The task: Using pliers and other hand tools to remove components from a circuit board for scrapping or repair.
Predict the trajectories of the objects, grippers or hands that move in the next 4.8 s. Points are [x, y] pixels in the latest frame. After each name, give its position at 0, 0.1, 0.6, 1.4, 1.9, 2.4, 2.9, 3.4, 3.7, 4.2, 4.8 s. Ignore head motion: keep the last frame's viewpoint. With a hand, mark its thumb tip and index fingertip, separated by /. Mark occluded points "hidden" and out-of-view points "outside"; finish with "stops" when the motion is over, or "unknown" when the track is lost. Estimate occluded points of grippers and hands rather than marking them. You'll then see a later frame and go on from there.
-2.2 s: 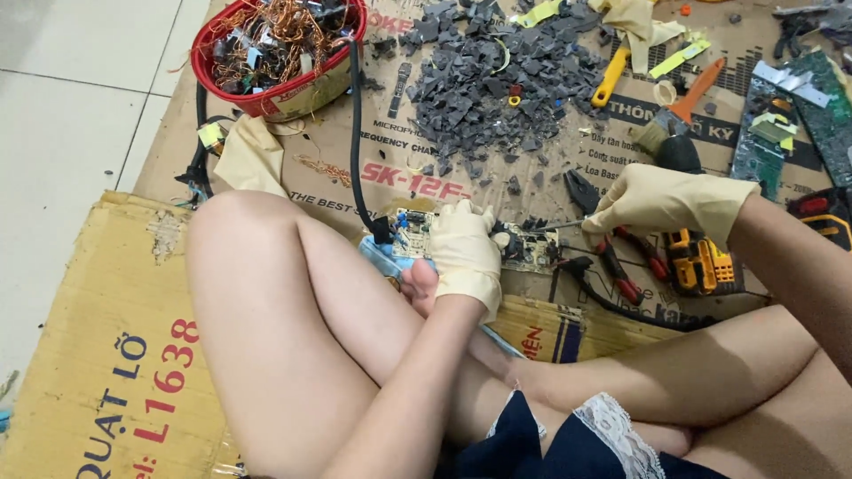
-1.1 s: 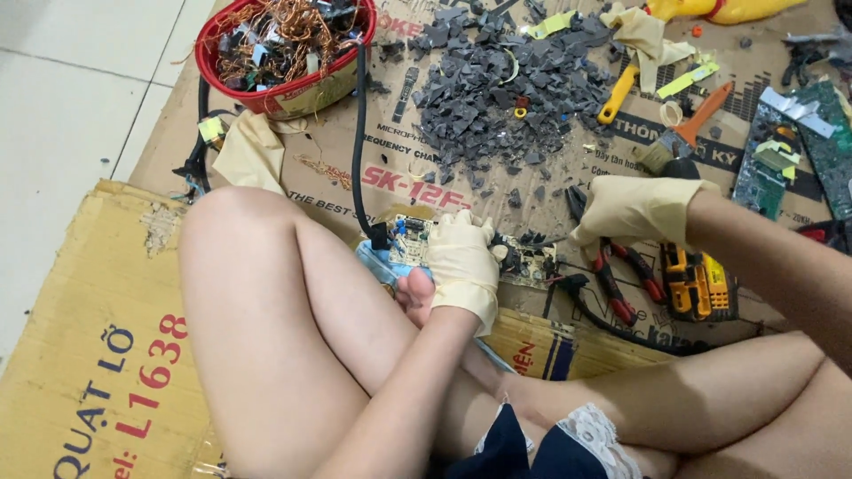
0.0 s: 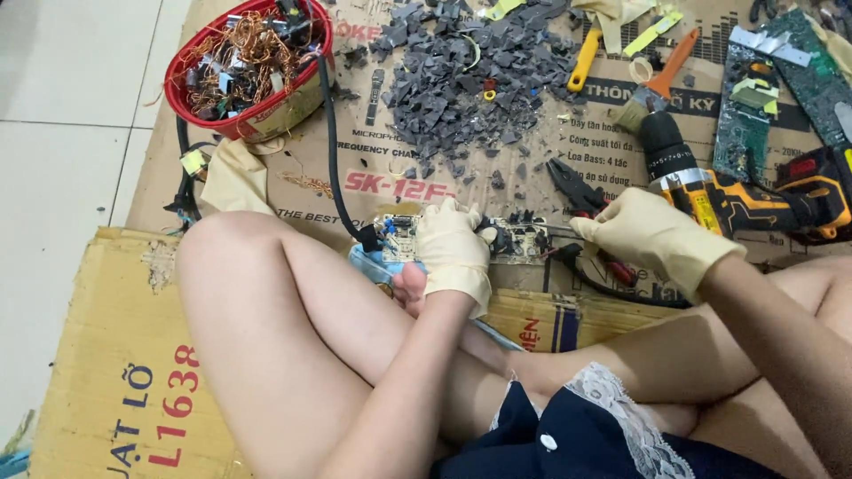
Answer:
wooden-handled screwdriver: [586, 233] [583, 220] [574, 211] [550, 212] [550, 265] [551, 256] [540, 212] [550, 267] [540, 254] [552, 249] [531, 266]
left hand: [489, 222]/[468, 222] [480, 221]/[469, 219] [482, 231]/[471, 223] [480, 218]/[471, 225] [476, 214]/[469, 220] [447, 207]/[463, 204] [472, 221]/[463, 232] [480, 210]/[471, 221] [475, 210]/[467, 222] [454, 210]/[471, 215] [476, 214]/[465, 225]
right hand: [577, 228]/[586, 248] [580, 221]/[603, 248] [575, 206]/[612, 219] [570, 229]/[577, 223] [539, 263]/[559, 285] [542, 262]/[553, 285] [552, 210]/[590, 217] [536, 264]/[556, 292] [528, 254]/[533, 292] [532, 250]/[554, 268] [516, 256]/[538, 291]

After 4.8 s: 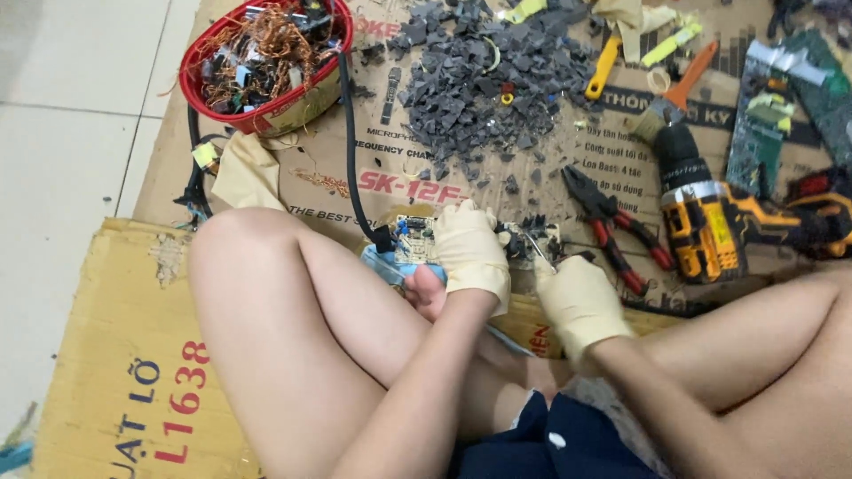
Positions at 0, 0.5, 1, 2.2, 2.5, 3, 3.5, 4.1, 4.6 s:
circuit board with black cables: [477, 242] [474, 248] [474, 240] [476, 236] [476, 243] [479, 236] [480, 260] [488, 241] [498, 201]
wooden-handled screwdriver: [549, 263] [579, 253] [579, 218] [573, 210] [564, 239] [558, 260] [685, 185] [647, 163] [647, 163]
left hand: [494, 210]/[481, 221] [494, 217]/[483, 229] [484, 213]/[477, 216] [488, 208]/[479, 212] [498, 216]/[482, 221] [494, 220]/[486, 226] [510, 227]/[501, 205] [473, 218]/[473, 197] [518, 218]/[487, 207]
right hand: [534, 253]/[554, 288] [576, 253]/[595, 285] [579, 218]/[617, 241] [572, 209]/[609, 226] [559, 239]/[592, 265] [555, 268]/[556, 292] [659, 213]/[693, 219] [557, 254]/[567, 238] [562, 202]/[561, 187]

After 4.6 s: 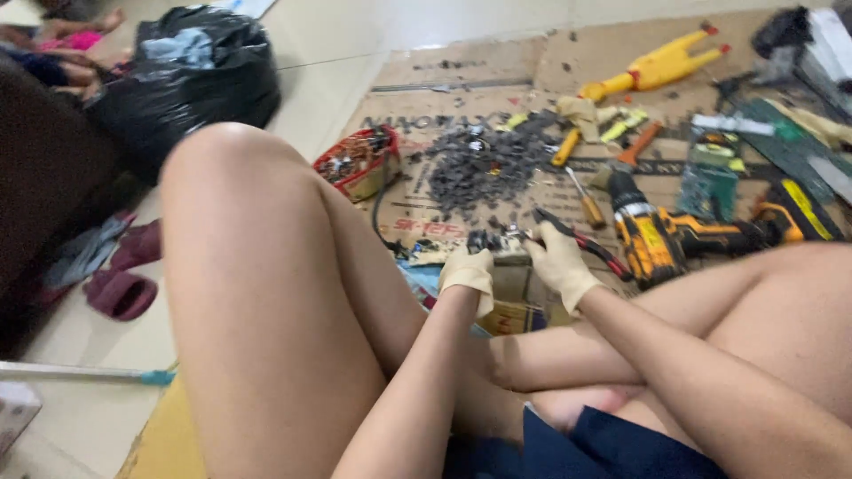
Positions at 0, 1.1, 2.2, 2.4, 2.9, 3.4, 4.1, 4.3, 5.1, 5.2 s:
circuit board with black cables: [477, 247] [430, 142] [436, 209] [436, 208] [435, 214] [429, 205] [485, 179] [519, 200] [534, 277] [522, 269]
red and black pliers: [580, 243] [570, 262] [538, 265] [537, 276] [520, 274] [523, 275] [507, 275] [515, 276] [603, 227] [597, 233]
left hand: [488, 255]/[473, 256] [454, 176]/[453, 185] [426, 196]/[456, 195] [436, 199]/[466, 198] [435, 200]/[458, 195] [456, 205]/[457, 208] [492, 219]/[475, 194] [507, 234]/[496, 202] [450, 254]/[510, 231] [510, 253]/[533, 245]
right hand: [526, 245]/[528, 238] [578, 286]/[589, 281] [554, 295]/[554, 300] [545, 305]/[546, 303] [524, 304]/[528, 296] [529, 323]/[522, 302] [489, 268]/[464, 275] [496, 270]/[474, 266] [594, 275]/[586, 231] [587, 274]/[580, 231]

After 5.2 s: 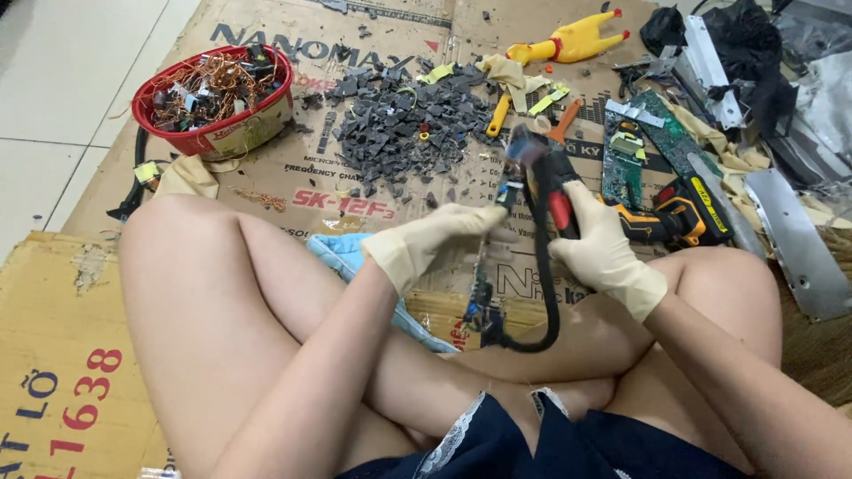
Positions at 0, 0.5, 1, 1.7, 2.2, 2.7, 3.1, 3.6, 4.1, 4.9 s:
circuit board with black cables: [494, 239] [496, 178] [495, 185] [478, 165] [469, 164] [460, 148] [408, 161] [407, 183] [408, 191] [407, 191]
red and black pliers: [558, 206] [588, 199] [569, 207] [542, 287] [546, 276] [559, 248] [548, 235] [494, 215] stops
left hand: [507, 224]/[507, 214] [508, 227]/[497, 182] [504, 230]/[498, 180] [467, 162]/[484, 130] [459, 151]/[477, 128] [425, 183]/[452, 136] [373, 204]/[391, 196] [391, 204]/[401, 200] [405, 204]/[407, 203] [411, 197]/[413, 186]
right hand: [560, 250]/[554, 203] [578, 254]/[564, 211] [555, 229]/[546, 195] [592, 302]/[519, 274] [571, 301]/[513, 286] [562, 298]/[551, 258] [548, 265]/[567, 274] [491, 248]/[519, 257] [503, 255]/[498, 261] [502, 254]/[499, 260]

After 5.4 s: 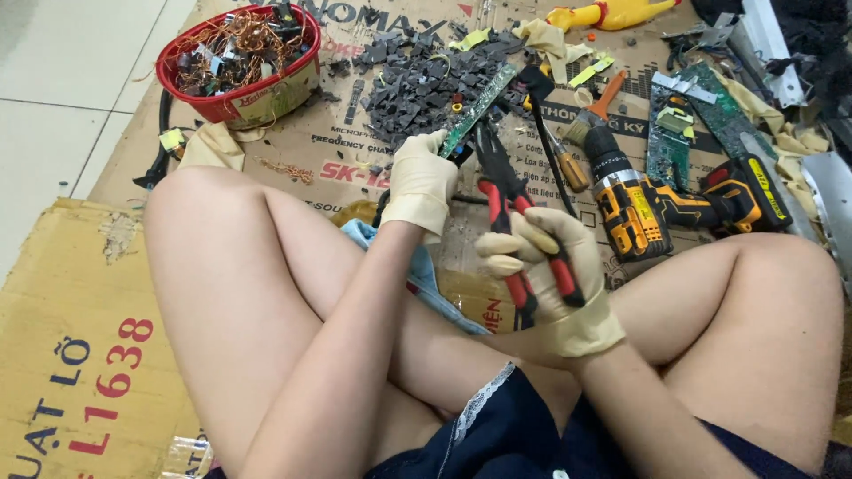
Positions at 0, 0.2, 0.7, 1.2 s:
red and black pliers: [514, 216] [503, 220] [518, 194] [526, 197]
left hand: [438, 167]/[448, 138] [435, 168]/[447, 144] [439, 171]/[449, 153] [438, 176]/[446, 166]
right hand: [523, 210]/[551, 235] [490, 221]/[519, 243] [513, 236]/[529, 254] [522, 225]/[532, 242]

